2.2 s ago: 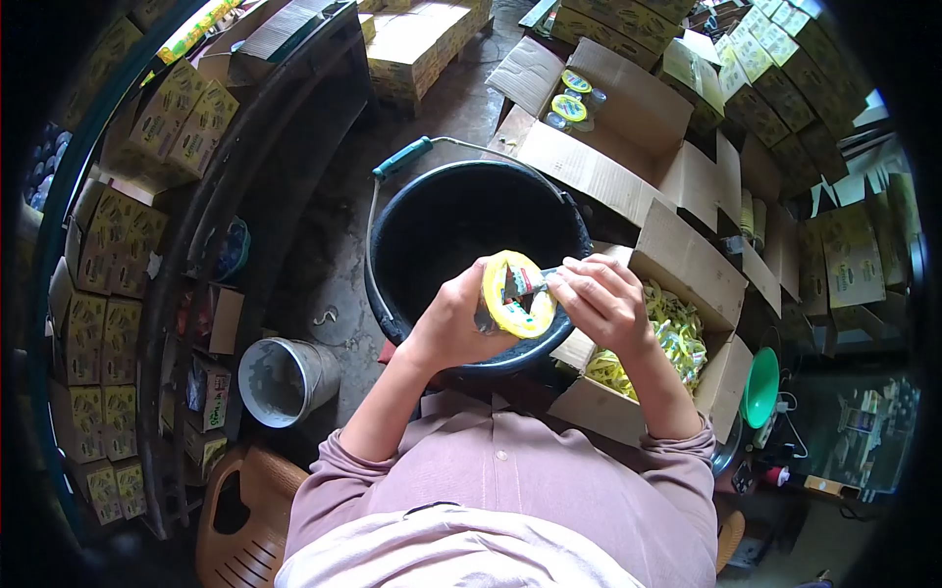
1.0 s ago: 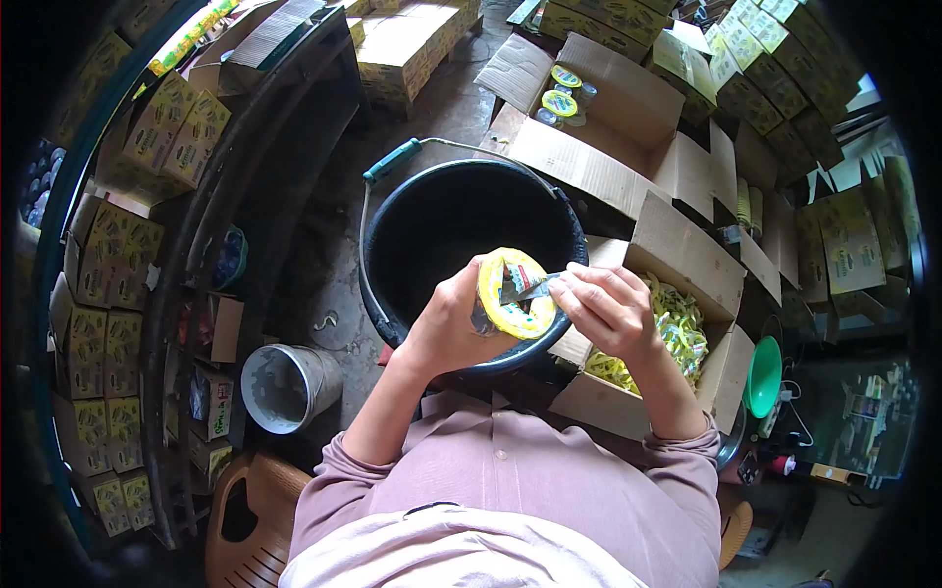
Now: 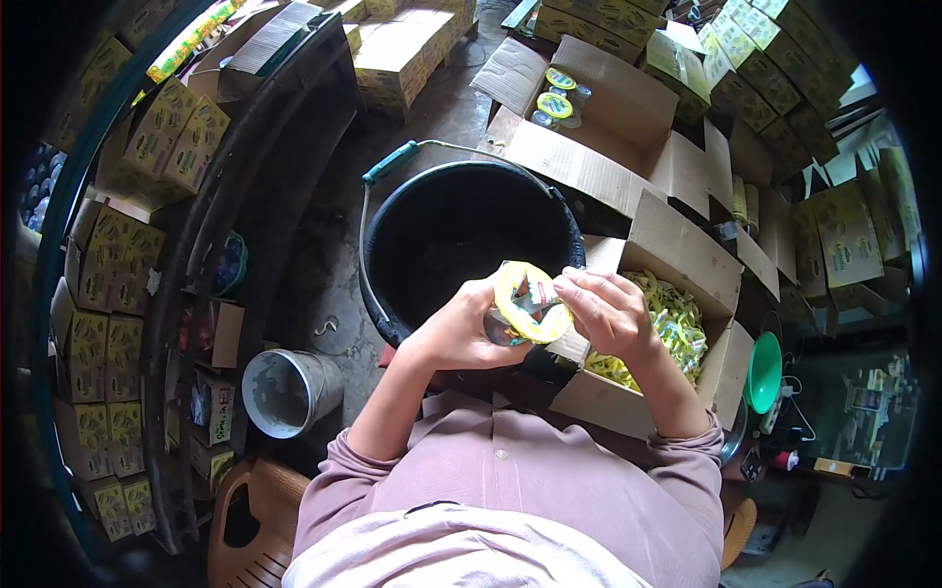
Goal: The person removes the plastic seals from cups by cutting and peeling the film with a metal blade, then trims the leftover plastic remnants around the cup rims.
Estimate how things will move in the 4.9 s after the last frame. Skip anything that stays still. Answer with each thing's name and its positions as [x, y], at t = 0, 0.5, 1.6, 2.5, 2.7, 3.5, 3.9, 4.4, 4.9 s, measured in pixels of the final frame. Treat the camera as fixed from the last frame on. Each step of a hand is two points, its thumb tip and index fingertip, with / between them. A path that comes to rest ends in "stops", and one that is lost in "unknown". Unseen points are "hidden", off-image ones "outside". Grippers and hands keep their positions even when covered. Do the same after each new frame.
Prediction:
clear plastic cup with yellow rim: [524, 310] [518, 340] [524, 333] [524, 302] [530, 323] [503, 286] [496, 288] [502, 295] [520, 315]
flat metal blade: [543, 303] [548, 288] [560, 271] [549, 275] [532, 301] [552, 244] [563, 235] [534, 288] [526, 300]
yellow printed film seal: [530, 301] [532, 327] [534, 321] [526, 294] [537, 312] [525, 261] [496, 258] [498, 254] [521, 277]
left hand: [527, 348]/[538, 300] [518, 386]/[545, 364] [522, 382]/[546, 346] [542, 344]/[546, 285] [537, 367]/[551, 315] [515, 326]/[520, 263] [518, 324]/[513, 264] [521, 323]/[508, 254] [528, 354]/[527, 283]
right hand: [564, 303]/[556, 280] [552, 302]/[550, 279] [549, 299]/[547, 273] [561, 278]/[552, 249] [553, 290]/[549, 260] [590, 254]/[584, 247] [599, 261]/[594, 250] [575, 307]/[564, 290] [564, 308]/[553, 293]

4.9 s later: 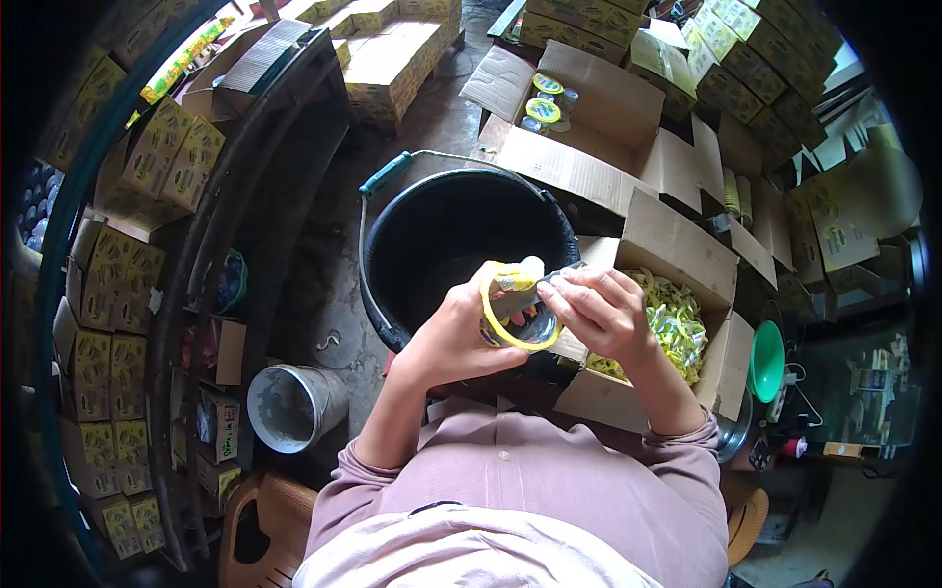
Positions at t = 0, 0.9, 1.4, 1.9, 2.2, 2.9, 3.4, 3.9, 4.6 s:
clear plastic cup with yellow rim: [518, 313] [534, 313] [661, 372] [718, 411] [728, 418] [734, 396] [743, 417] [739, 389] [738, 372]
flat metal blade: [523, 298] [566, 307] [666, 363] [726, 406] [738, 402] [734, 384] [739, 395] [744, 355] [766, 385]
yellow printed film seal: [517, 276] [539, 270] [678, 332] [741, 387] [753, 381] [755, 367] hidden hidden hidden
left hand: [528, 351]/[523, 282] [545, 341]/[545, 282] [657, 409]/[673, 349] [713, 441]/[727, 397] [734, 439]/[739, 394] [735, 419]/[742, 379] [738, 447]/[743, 425] [740, 415]/[749, 373] [744, 397]/[745, 347]
right hand: [560, 305]/[548, 290] [604, 314]/[599, 307] [691, 370]/[696, 364] [739, 413]/[745, 406] [750, 406]/[755, 399] [745, 389]/[749, 383] [751, 386]/[756, 385] [741, 373]/[748, 361] [757, 396]/[768, 391]

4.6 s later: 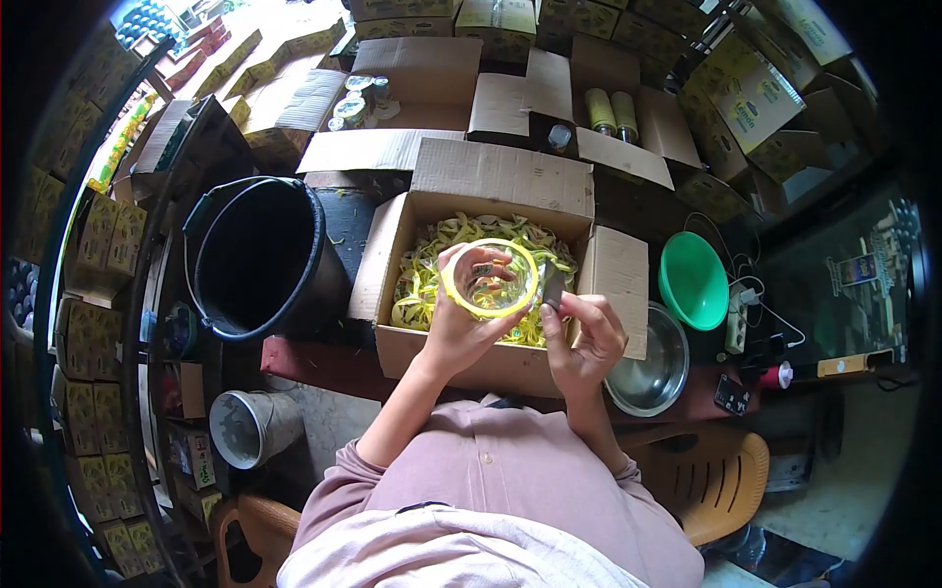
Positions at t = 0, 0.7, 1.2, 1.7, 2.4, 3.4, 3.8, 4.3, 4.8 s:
clear plastic cup with yellow rim: [490, 279] [489, 291] [496, 296] [500, 293] [507, 304] [500, 309] [492, 300] [502, 314] [508, 324]
left hand: [528, 314]/[486, 243] [525, 317]/[464, 264] [535, 336]/[465, 266] [538, 327]/[466, 254] [530, 352]/[491, 252] [512, 359]/[500, 263] [520, 336]/[485, 259] [519, 350]/[499, 271] [521, 361]/[512, 280]
right hand: [545, 307]/[556, 294] [541, 321]/[555, 315] [545, 316]/[556, 309] [542, 315]/[553, 302] [555, 304]/[560, 293] stops

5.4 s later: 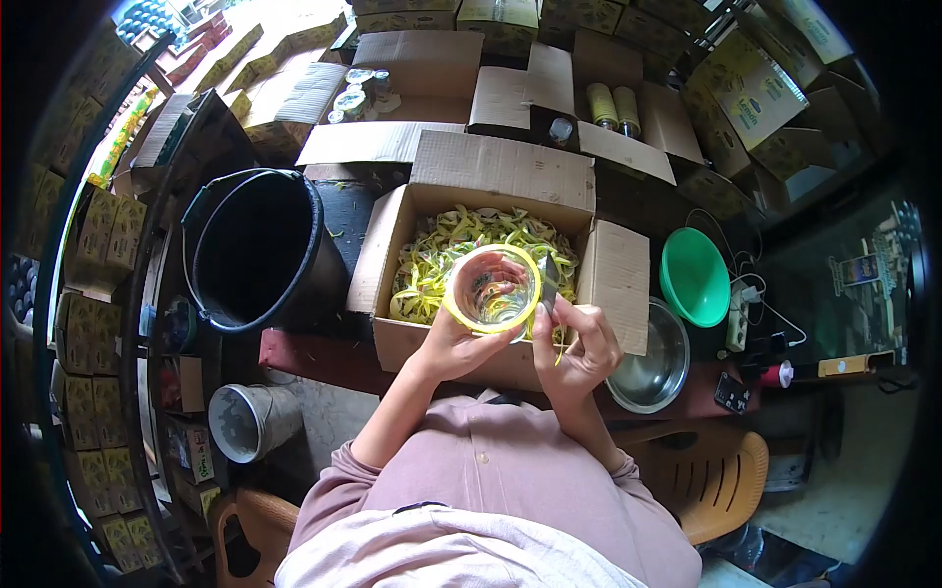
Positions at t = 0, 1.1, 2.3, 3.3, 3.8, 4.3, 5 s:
clear plastic cup with yellow rim: [495, 290] [505, 313] [500, 291] [506, 312] [495, 297] [497, 304] [497, 293]
left hand: [522, 330]/[497, 251] [522, 359]/[519, 280] [520, 328]/[502, 256] [514, 346]/[514, 284] [523, 335]/[507, 270] [515, 345]/[509, 278] [517, 328]/[500, 263]

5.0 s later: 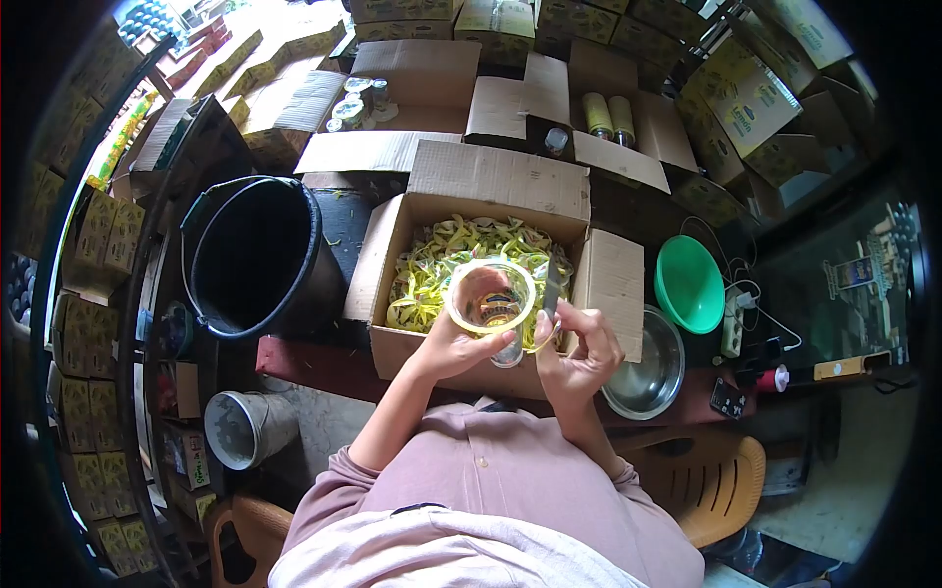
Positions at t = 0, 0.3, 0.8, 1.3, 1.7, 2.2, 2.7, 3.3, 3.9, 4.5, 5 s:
clear plastic cup with yellow rim: [493, 301] [496, 296] [502, 311] [499, 308] [506, 326] [494, 310] [503, 322] [498, 318] [495, 320] [500, 326] [496, 314]
left hand: [512, 336]/[496, 272] [520, 334]/[502, 266] [523, 344]/[507, 278] [518, 344]/[506, 277] [519, 363]/[515, 294] [525, 349]/[508, 279] [520, 366]/[516, 290] [514, 360]/[510, 289] [510, 365]/[511, 290] [514, 377]/[518, 298] [510, 352]/[511, 286]

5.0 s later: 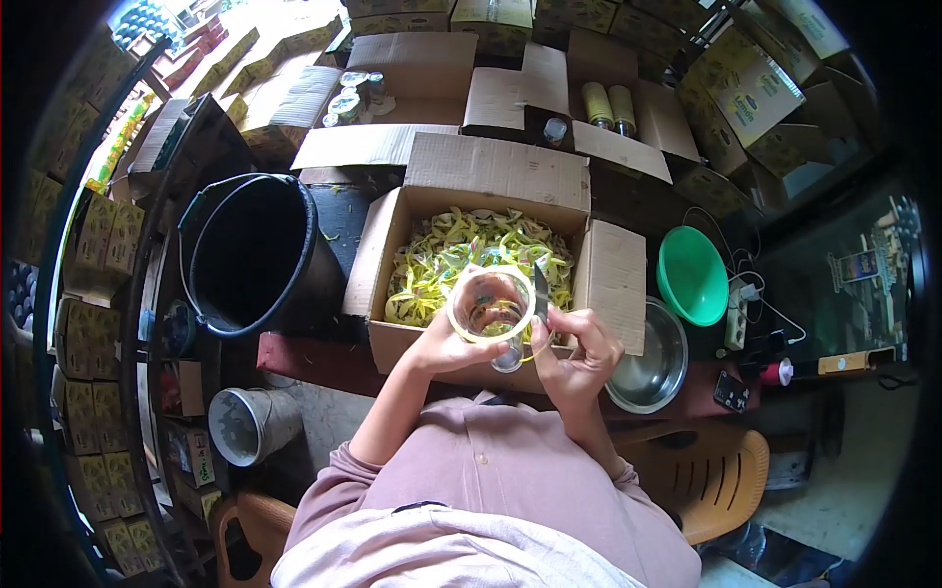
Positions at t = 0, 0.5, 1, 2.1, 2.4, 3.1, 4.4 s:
clear plastic cup with yellow rim: [492, 309] [491, 298] [498, 297] [509, 321] [503, 303] [457, 289] [395, 263]
flat metal blade: [540, 293] [541, 290] [545, 293] [551, 284] [554, 284] [505, 266] [436, 260]
left hand: [507, 347]/[507, 280] [514, 333]/[495, 261] [528, 332]/[502, 268] [521, 368]/[518, 287] [527, 342]/[492, 272] [474, 334]/[445, 255] [415, 305]/[405, 236]
right hand: [541, 322]/[548, 313] [543, 321]/[547, 310] [540, 320]/[548, 310] [550, 318]/[556, 301] [548, 315]/[559, 301] [502, 304]/[508, 278] [429, 290]/[435, 274]

